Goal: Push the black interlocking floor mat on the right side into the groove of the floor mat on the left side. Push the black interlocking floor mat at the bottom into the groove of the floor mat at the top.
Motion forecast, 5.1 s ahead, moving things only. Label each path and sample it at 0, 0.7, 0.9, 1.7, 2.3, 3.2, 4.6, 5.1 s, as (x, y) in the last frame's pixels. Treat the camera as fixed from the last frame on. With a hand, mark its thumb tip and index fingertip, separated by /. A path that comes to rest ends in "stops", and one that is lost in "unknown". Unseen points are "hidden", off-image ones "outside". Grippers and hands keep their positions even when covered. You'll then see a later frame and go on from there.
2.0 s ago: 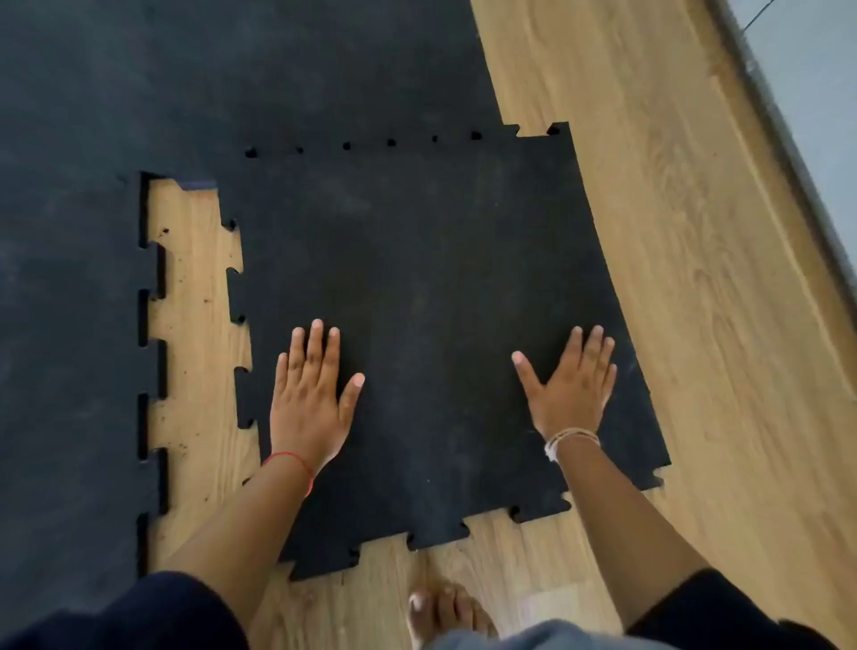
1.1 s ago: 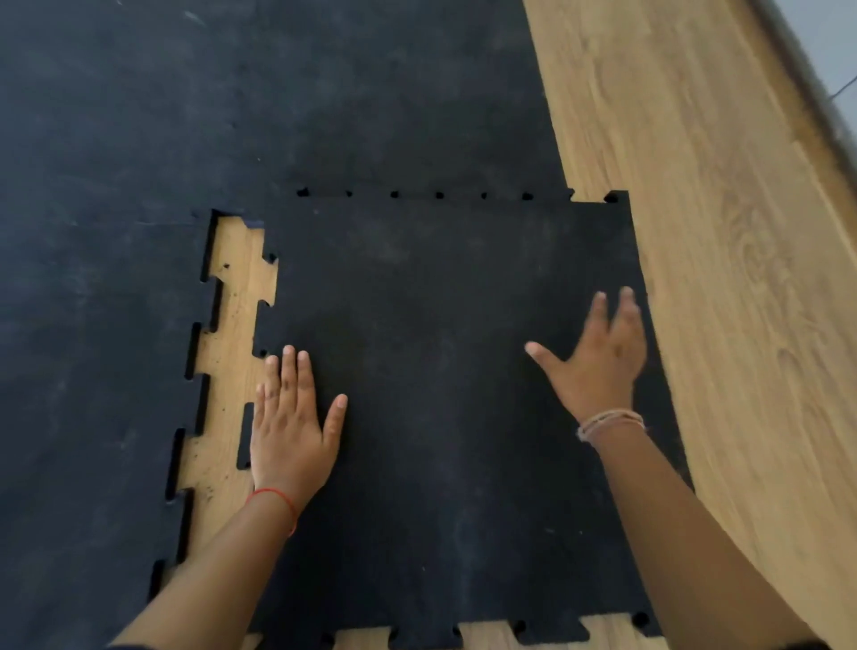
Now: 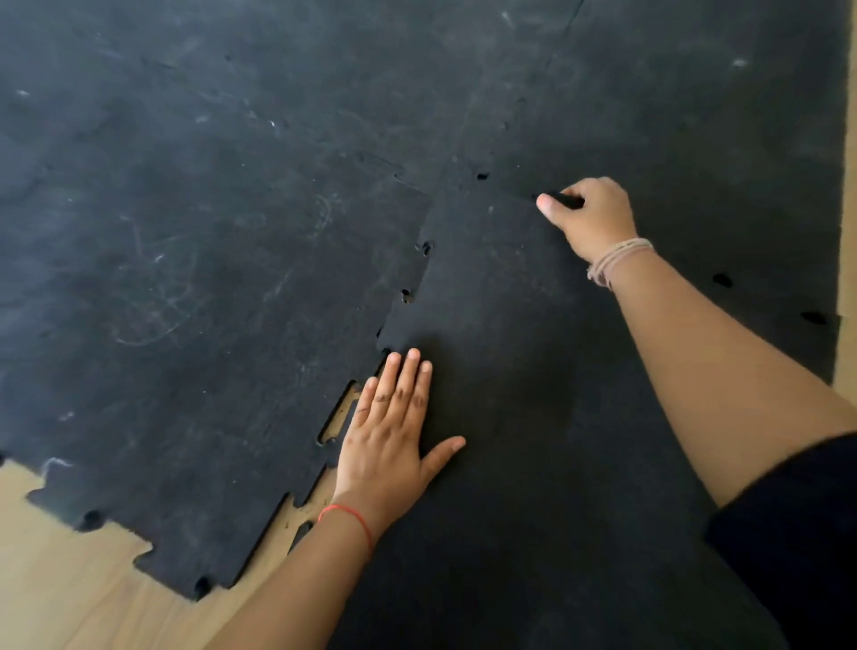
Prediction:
black interlocking floor mat: (589, 462) (567, 482) (568, 480) (560, 473) (547, 482) (535, 491) (525, 474) (525, 471)
left hand: (458, 430)/(419, 363) (367, 554)/(296, 516) (356, 548)/(300, 518) (394, 531)/(330, 485) (379, 527)/(310, 479) (384, 542)/(317, 491) (371, 533)/(294, 487) (381, 525)/(297, 466)
right hand: (531, 202)/(553, 212) (358, 352)/(392, 277) (370, 349)/(395, 287) (512, 250)/(571, 221) (541, 280)/(585, 234) (306, 443)/(332, 381) (282, 467)/(319, 357) (421, 224)/(476, 231)

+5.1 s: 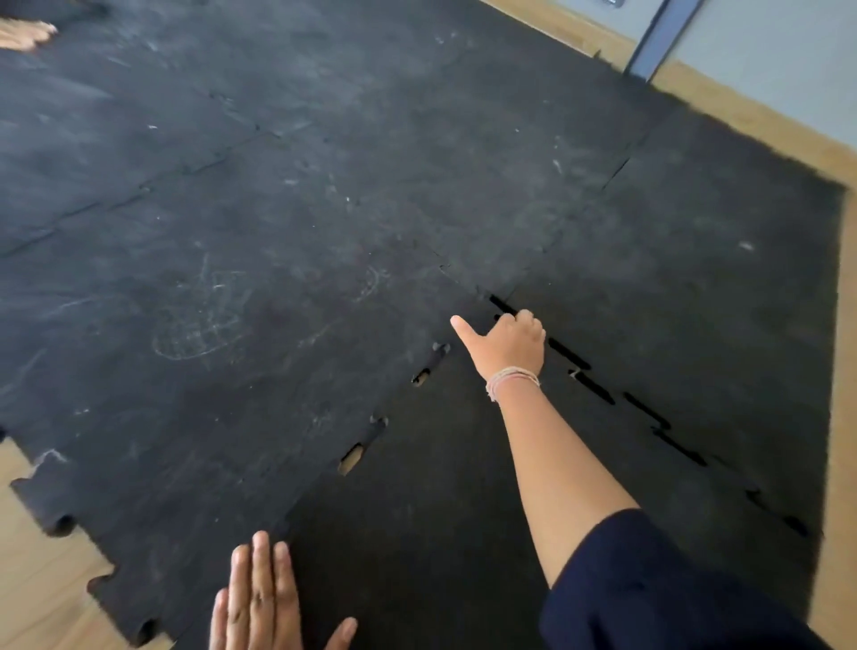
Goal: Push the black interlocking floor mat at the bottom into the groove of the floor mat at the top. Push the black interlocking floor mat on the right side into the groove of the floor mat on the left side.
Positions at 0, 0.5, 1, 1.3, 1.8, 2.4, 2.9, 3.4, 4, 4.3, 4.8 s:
black interlocking floor mat: (509, 583) (514, 576) (515, 580) (501, 571) (511, 566) (530, 593) (524, 580) (515, 575) (522, 581) (523, 584) (520, 600)
left hand: (356, 606)/(289, 519) (363, 603)/(301, 513) (380, 592)/(319, 503) (366, 602)/(310, 513) (365, 593)/(303, 513) (357, 598)/(292, 533) (280, 647)/(208, 613) (283, 649)/(237, 598) outside/(250, 596) (318, 643)/(247, 591) outside/(259, 584)
right hand: (455, 315)/(501, 332) (473, 301)/(526, 307) (462, 332)/(537, 313) (454, 334)/(518, 310) (457, 331)/(512, 304) (413, 369)/(478, 330) (301, 513)/(349, 446) (313, 502)/(360, 427) (313, 499)/(369, 416) (313, 496)/(370, 423) (297, 592)/(332, 499)

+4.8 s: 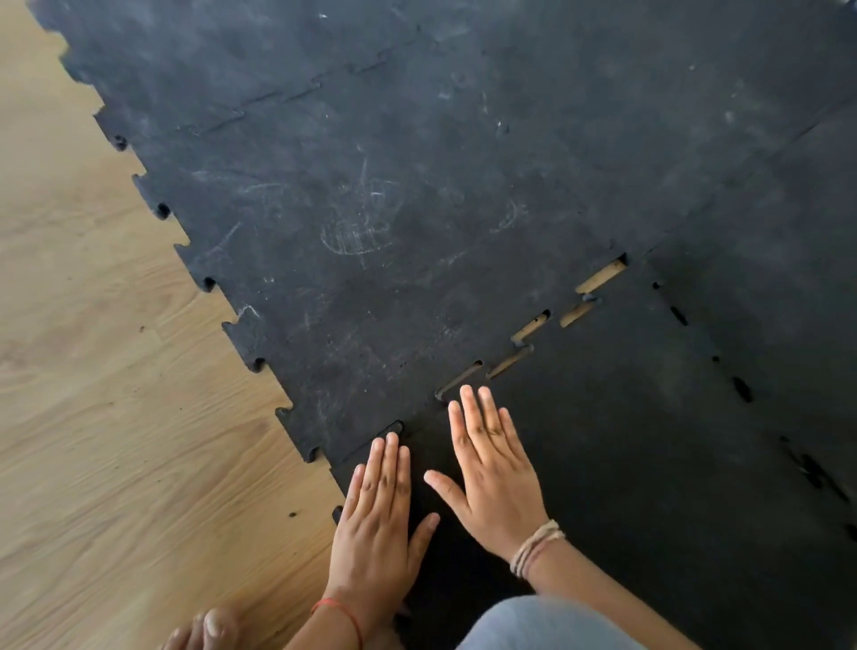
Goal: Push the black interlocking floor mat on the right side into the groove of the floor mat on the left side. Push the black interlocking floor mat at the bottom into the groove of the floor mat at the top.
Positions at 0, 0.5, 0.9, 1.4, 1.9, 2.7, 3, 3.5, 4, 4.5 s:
black interlocking floor mat: (616, 516) (612, 506) (613, 506) (616, 506) (611, 497) (595, 491) (608, 495) (617, 506) (616, 482) (632, 493)
left hand: (432, 505)/(394, 446) (431, 495)/(399, 437) (437, 494)/(413, 433) (496, 446)/(479, 381) (496, 443)/(472, 391) (526, 434)/(502, 381) (523, 432)/(498, 382) (521, 431)/(499, 378) (520, 425)/(484, 380) (524, 426)/(489, 384)
right hand: (429, 459)/(458, 400) (434, 458)/(454, 391) (434, 469)/(452, 383) (512, 423)/(552, 353) (509, 429)/(548, 355) (635, 258)/(655, 300) (670, 228)/(683, 275) (650, 234)/(668, 276) (533, 371)/(545, 333) (523, 388)/(541, 334)

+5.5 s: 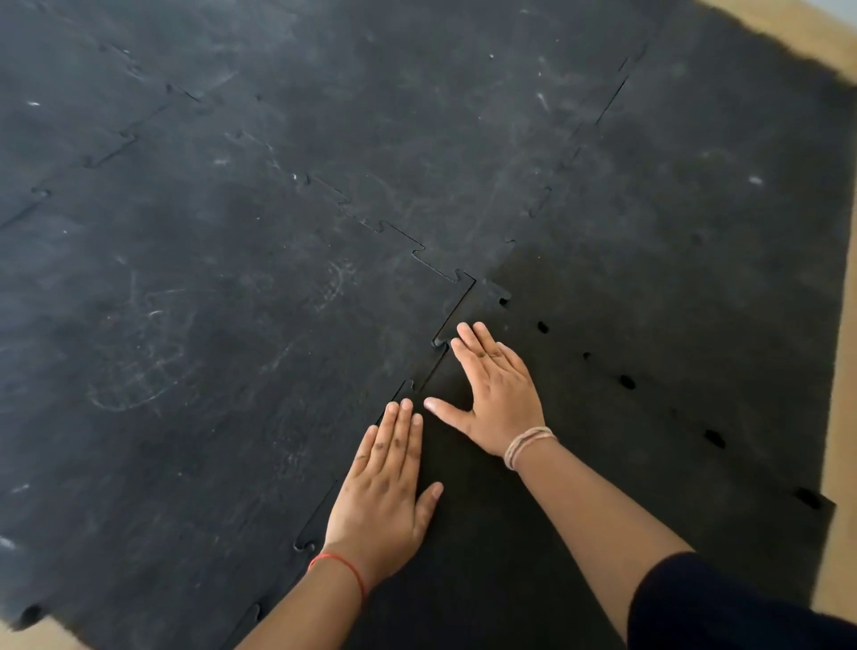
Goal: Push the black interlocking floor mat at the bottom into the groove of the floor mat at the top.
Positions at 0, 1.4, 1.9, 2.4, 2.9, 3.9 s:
black interlocking floor mat: (542, 563) (565, 542) (557, 536) (534, 528) (533, 520) (535, 527)
left hand: (438, 478)/(411, 424) (510, 345)/(503, 297) (578, 393)/(574, 340) (570, 388)/(570, 338) (661, 454)/(669, 406) (693, 469)/(668, 407)
right hand: (427, 395)/(451, 337) (492, 377)/(550, 342) (570, 427)/(635, 381) (625, 433)/(691, 405) (659, 474)/(710, 434) (749, 541)/(819, 546)

